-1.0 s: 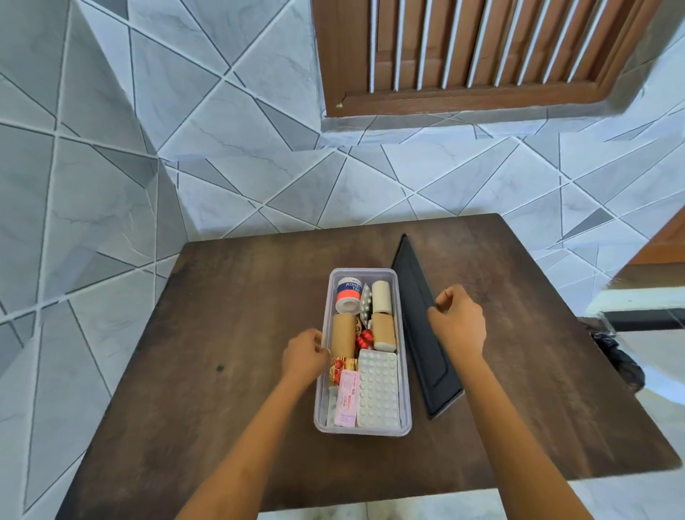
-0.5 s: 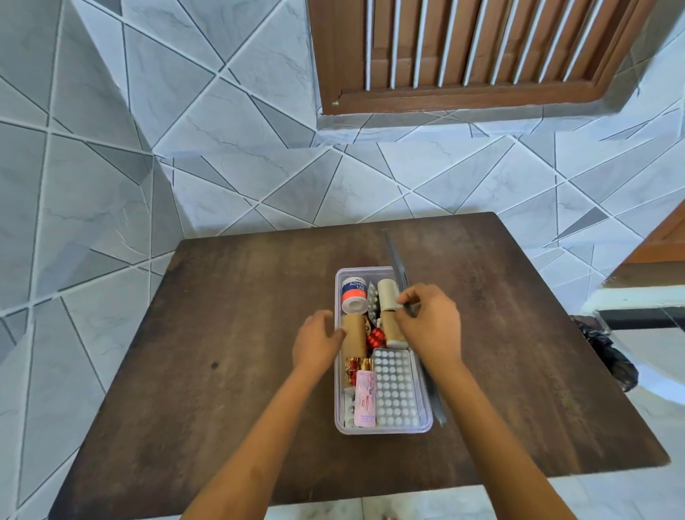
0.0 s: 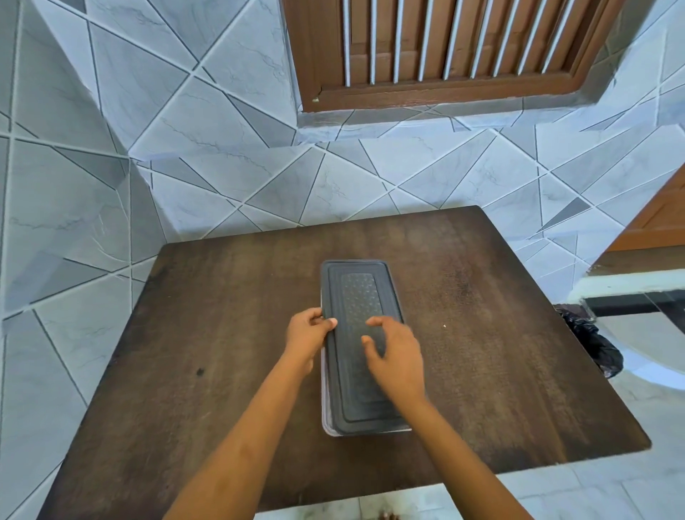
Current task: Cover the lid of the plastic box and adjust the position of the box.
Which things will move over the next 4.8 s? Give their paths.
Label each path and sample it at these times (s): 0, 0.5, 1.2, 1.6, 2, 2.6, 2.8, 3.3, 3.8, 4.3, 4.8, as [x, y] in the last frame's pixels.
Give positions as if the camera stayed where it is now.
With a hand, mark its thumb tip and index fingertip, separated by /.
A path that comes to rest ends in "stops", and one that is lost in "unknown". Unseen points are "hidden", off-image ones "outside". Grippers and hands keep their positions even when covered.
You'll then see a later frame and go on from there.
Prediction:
dark gray plastic lid: [364, 343] [364, 346] [361, 343] [361, 343] [361, 344] [362, 344] [362, 343] [358, 337] [358, 337] [356, 335] [333, 263]
clear plastic box of medicines: [362, 350] [364, 351] [362, 349] [362, 348] [362, 349] [363, 348] [362, 347] [359, 343] [359, 347] [356, 344] [334, 273]
left hand: [334, 322]/[332, 315] [321, 322]/[311, 320] [321, 314]/[321, 318] [320, 298]/[318, 323] [318, 293]/[320, 312] [322, 263]/[325, 279] [322, 262]/[322, 278] [321, 312]/[321, 316] [331, 389]/[326, 379] [336, 409]/[328, 381] [312, 314]/[295, 299]
right hand: [365, 337]/[368, 320] [396, 339]/[396, 337] [394, 315]/[391, 319] [394, 295]/[391, 305] [391, 292]/[388, 299] [383, 260]/[381, 273] [383, 260]/[383, 269] [386, 300]/[384, 305] [399, 378]/[398, 372] [395, 396]/[398, 375] [362, 305]/[370, 288]

